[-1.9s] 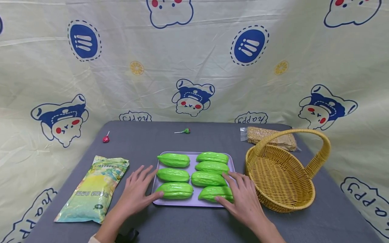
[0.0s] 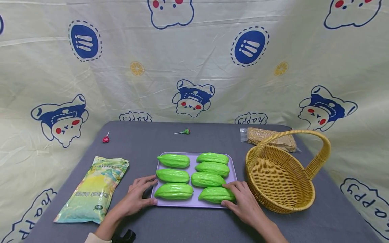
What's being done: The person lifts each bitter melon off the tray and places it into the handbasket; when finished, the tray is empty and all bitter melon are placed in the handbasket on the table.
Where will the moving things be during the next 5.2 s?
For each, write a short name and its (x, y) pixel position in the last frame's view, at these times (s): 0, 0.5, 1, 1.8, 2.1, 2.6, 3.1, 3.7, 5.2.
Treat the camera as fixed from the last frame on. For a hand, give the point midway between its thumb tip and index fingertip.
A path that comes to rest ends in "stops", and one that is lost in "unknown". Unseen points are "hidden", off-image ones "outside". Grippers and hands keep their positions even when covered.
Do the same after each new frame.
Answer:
green bitter melon: (216, 194) (217, 195) (228, 189) (270, 173) (278, 169) (281, 161) (278, 155) (272, 156) (270, 161)
right hand: (228, 193) (229, 193) (240, 187) (280, 173) (290, 168) (292, 159) (285, 153) (278, 154) (277, 158)

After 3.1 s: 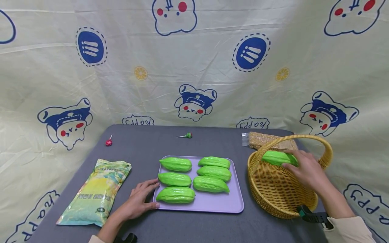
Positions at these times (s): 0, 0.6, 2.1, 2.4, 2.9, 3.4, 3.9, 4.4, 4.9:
green bitter melon: (280, 159) (274, 160) (272, 165) (271, 165) (270, 167) stops
right hand: (287, 157) (280, 158) (279, 163) (279, 163) (279, 165) (280, 163) (279, 163) (274, 170) (258, 182)

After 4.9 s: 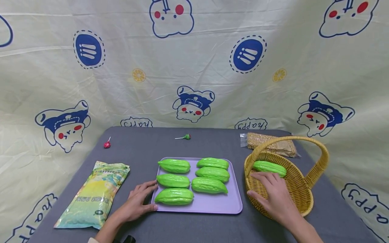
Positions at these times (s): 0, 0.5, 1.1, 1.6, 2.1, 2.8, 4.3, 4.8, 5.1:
green bitter melon: (174, 196) (174, 196) (174, 196) (174, 196) (174, 196) (174, 196) (199, 182) (222, 178) (235, 178)
right hand: (255, 182) (236, 189) (220, 189) (205, 193) (193, 194) (186, 194) (212, 182) (236, 178) (249, 178)

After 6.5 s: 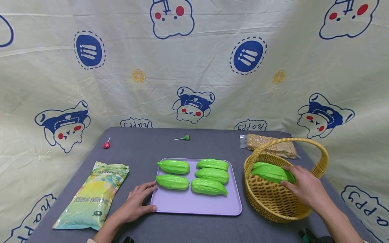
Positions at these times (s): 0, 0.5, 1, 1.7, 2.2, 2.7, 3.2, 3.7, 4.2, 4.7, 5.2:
green bitter melon: (273, 174) (272, 173) (272, 177) (273, 181) (274, 181) stops
right hand: (285, 174) (284, 173) (283, 177) (284, 180) (285, 181) (285, 180) (284, 180) (284, 181) (283, 182) (283, 181) (281, 179)

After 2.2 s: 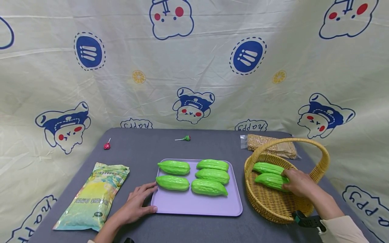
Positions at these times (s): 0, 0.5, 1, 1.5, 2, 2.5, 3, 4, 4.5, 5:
right hand: (286, 181) (285, 180) (284, 181) (284, 181) (283, 182) (284, 181) (282, 179) (252, 188) (227, 188) (210, 186)

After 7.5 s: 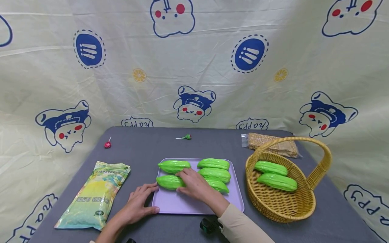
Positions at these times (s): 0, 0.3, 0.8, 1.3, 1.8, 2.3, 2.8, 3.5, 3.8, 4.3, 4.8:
green bitter melon: (172, 182) (172, 181) (174, 179) (183, 178) (206, 179) (232, 185) (255, 188) (275, 187) stops
right hand: (184, 181) (183, 181) (186, 179) (195, 178) (217, 180) (243, 186) (266, 189) (285, 188) stops

